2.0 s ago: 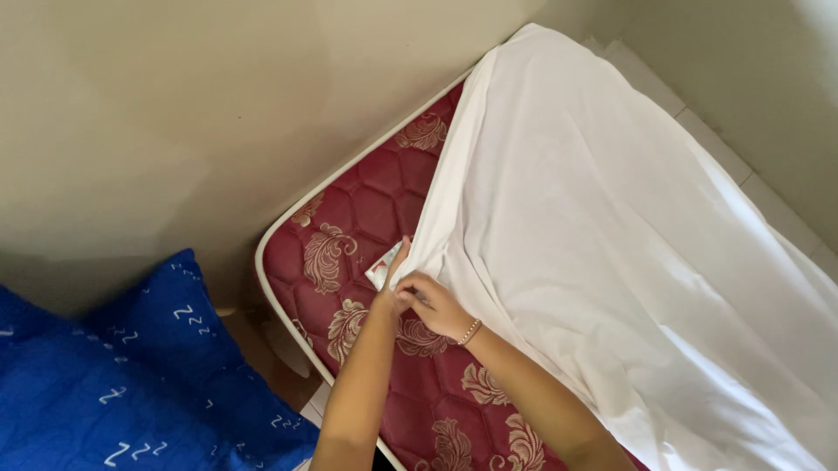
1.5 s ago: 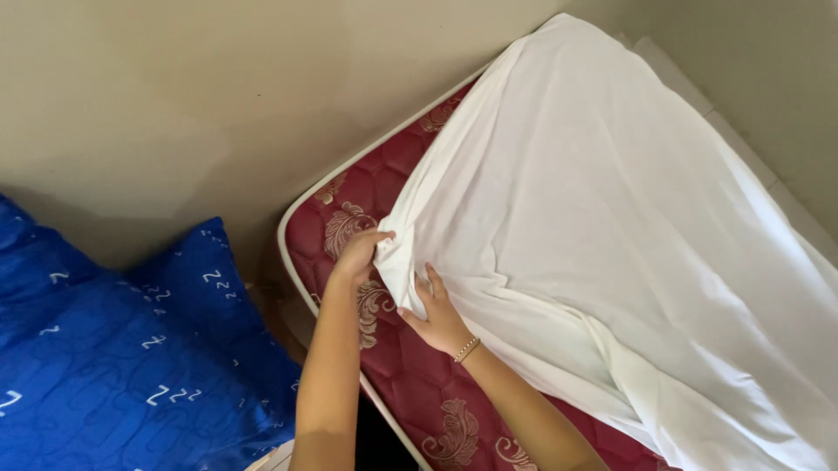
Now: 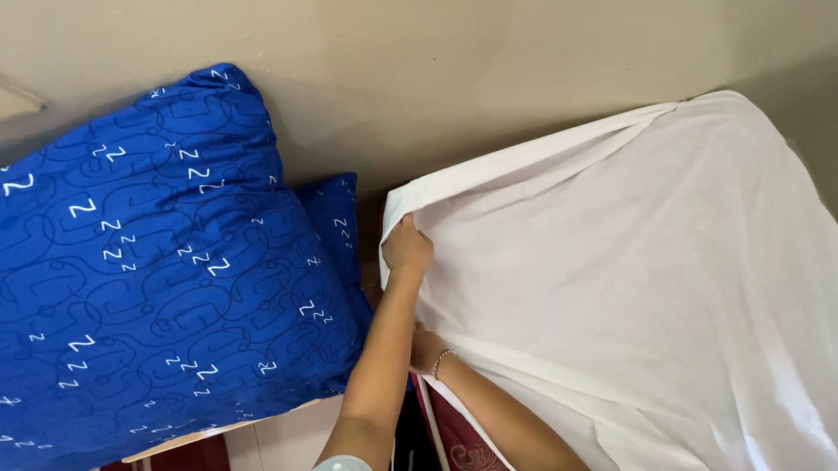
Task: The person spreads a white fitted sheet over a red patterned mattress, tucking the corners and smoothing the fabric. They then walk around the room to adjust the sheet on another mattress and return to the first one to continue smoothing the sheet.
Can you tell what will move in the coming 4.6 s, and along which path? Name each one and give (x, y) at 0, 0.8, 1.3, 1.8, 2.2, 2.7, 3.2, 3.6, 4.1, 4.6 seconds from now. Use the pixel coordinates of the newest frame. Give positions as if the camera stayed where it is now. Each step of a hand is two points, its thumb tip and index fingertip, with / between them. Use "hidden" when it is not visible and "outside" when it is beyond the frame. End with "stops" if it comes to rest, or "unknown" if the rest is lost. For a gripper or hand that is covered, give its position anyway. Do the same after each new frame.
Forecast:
white fitted sheet: (642, 301) (607, 290) (604, 291) (602, 286) (604, 282) (613, 282) (613, 279) (614, 276) (601, 266) (611, 271)
left hand: (418, 234)/(411, 215) (385, 190)/(375, 187) (386, 202)/(375, 199) (381, 211)/(370, 208) (373, 212)/(367, 208) (449, 199)/(448, 181) (434, 202)/(412, 184) (415, 198)/(396, 191) (409, 199)/(396, 193) (423, 182)/(405, 192)
right hand: (392, 352)/(397, 336) (408, 203)/(415, 185) (403, 222)/(400, 216) (395, 235)/(402, 235) (446, 212)/(453, 204) (470, 202)/(481, 188) (468, 195)/(478, 170) (472, 198)/(481, 170) (468, 181)/(477, 163) (467, 193)/(483, 171)

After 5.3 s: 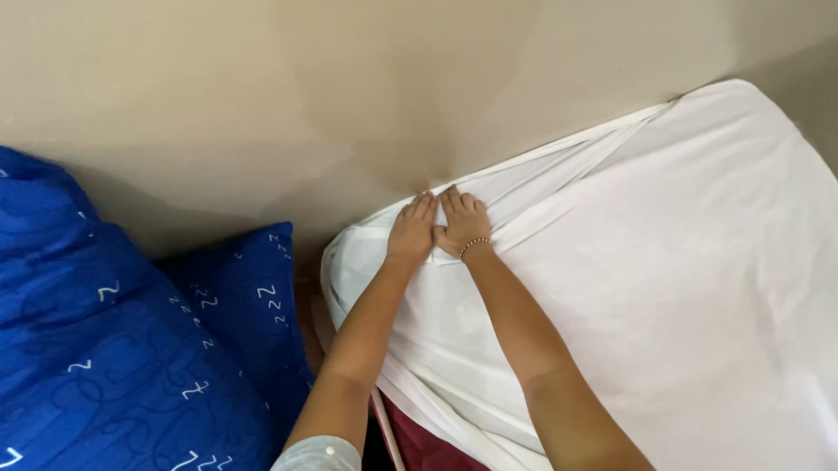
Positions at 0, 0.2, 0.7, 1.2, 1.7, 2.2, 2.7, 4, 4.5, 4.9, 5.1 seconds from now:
white fitted sheet: (622, 301) (621, 297) (619, 290) (622, 286) (613, 269) (625, 291) (630, 301) (674, 387) (688, 403) (682, 419) (695, 446)
left hand: (434, 224)/(434, 197) (435, 224)/(431, 197) (439, 202)/(426, 189) (445, 211)/(415, 202) (440, 219)/(416, 195) (399, 341)/(366, 332) (368, 373)/(362, 373) outside outside outside outside
right hand: (442, 228)/(447, 190) (440, 215)/(446, 190) (441, 200)/(440, 184) (454, 200)/(448, 184) (438, 204)/(450, 174) (460, 315)/(460, 295) (471, 347)/(484, 349) outside outside outside outside

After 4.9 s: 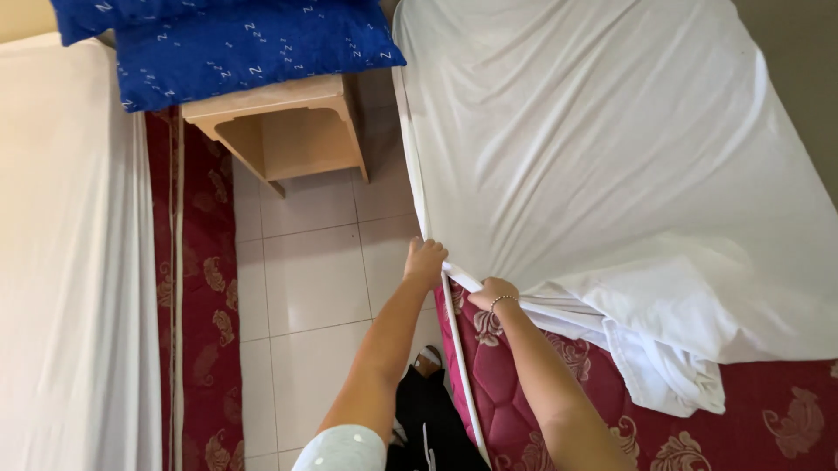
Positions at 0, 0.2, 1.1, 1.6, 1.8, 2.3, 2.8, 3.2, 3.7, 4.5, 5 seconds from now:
white fitted sheet: (615, 170) (619, 177) (633, 224) stops
red patterned mattress: (635, 275) (635, 275) (635, 275) (635, 275) (635, 275) (635, 275) (635, 275) (635, 275) outside outside outside
left hand: (438, 273)/(444, 259) (454, 321)/(461, 303) outside/(470, 465) outside outside outside outside outside outside outside outside
right hand: (474, 298)/(479, 295) (466, 319)/(469, 311) outside/(546, 470) outside outside outside outside outside outside outside outside

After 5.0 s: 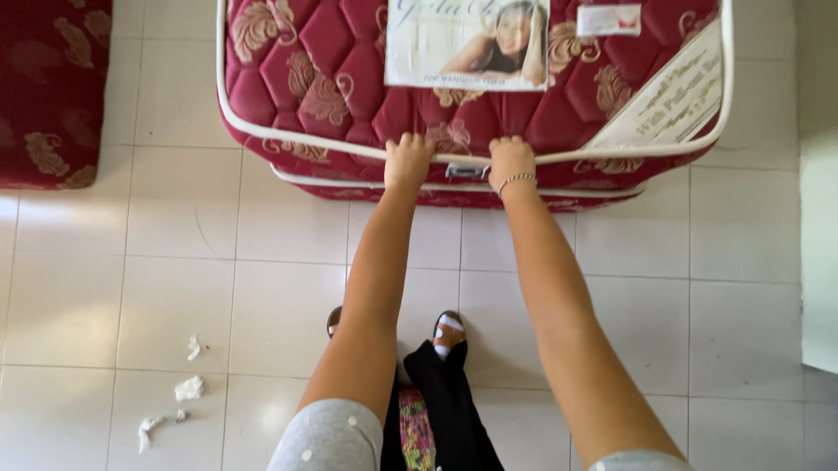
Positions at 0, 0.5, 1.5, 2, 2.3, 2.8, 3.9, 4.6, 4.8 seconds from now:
red patterned mattress: (471, 63) (480, 31) outside outside outside outside outside stops
left hand: (423, 155)/(425, 143) (422, 178)/(423, 167) (434, 156)/(432, 145) (430, 173)/(437, 138) (424, 173)/(439, 145) (391, 147)/(392, 94) (418, 30)/outside outside outside
right hand: (500, 162)/(496, 151) (497, 183)/(495, 171) (506, 156)/(503, 150) (507, 170)/(510, 143) (515, 169)/(515, 145) (542, 135)/(553, 111) (522, 38)/outside outside outside

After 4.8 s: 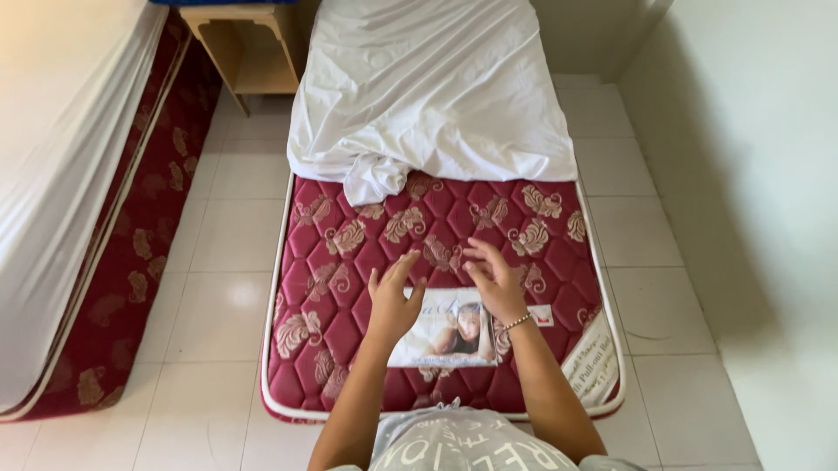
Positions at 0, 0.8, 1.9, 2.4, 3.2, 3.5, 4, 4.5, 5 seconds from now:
left hand: (424, 284)/(416, 255) (421, 289)/(414, 262) (477, 296)/(478, 269) (670, 360)/(685, 338) outside outside (832, 151)/(828, 138) (770, 67)/(763, 57) (665, 4)/outside
right hand: (469, 267)/(470, 242) (460, 280)/(460, 258) (534, 310)/(538, 287) (718, 421)/(740, 400) outside outside outside (785, 75)/(770, 72) (683, 11)/(672, 13)

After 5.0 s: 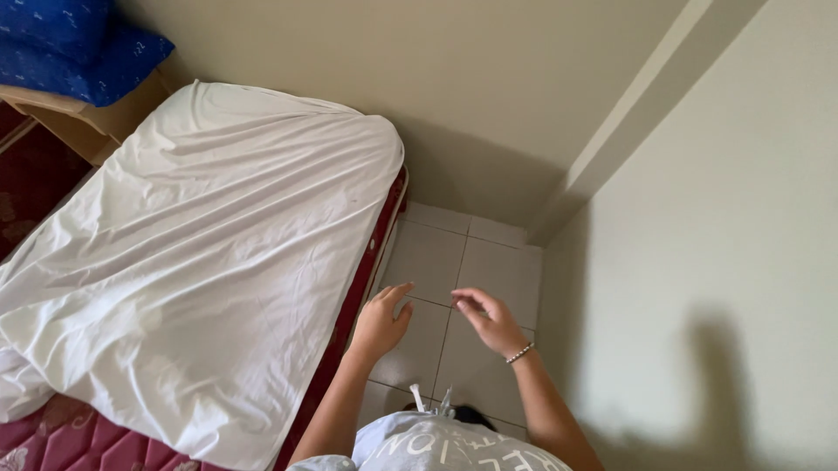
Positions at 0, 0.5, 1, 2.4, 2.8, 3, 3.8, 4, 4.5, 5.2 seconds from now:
white fitted sheet: (203, 262) (203, 262) (203, 262) (244, 165) (241, 177) (234, 180) (237, 175) (243, 174) (212, 169) (190, 182)
left hand: (410, 305)/(411, 284) (388, 173)/(383, 160) (361, 126)/(354, 120) (336, 126)/(325, 118) (341, 131)/(341, 124) (334, 130)/(333, 121) (291, 121)/(272, 115) (287, 116)/(267, 111) (274, 135)/(252, 127) (272, 128)/(250, 119)
right hand: (461, 306)/(453, 296) (434, 167)/(427, 166) (379, 114)/(371, 106) (338, 117)/(338, 121) (347, 121)/(350, 124) (346, 121)/(348, 124) (298, 117)/(290, 107) (295, 117)/(286, 106) (241, 107)/(234, 87) (214, 62)/(218, 77)

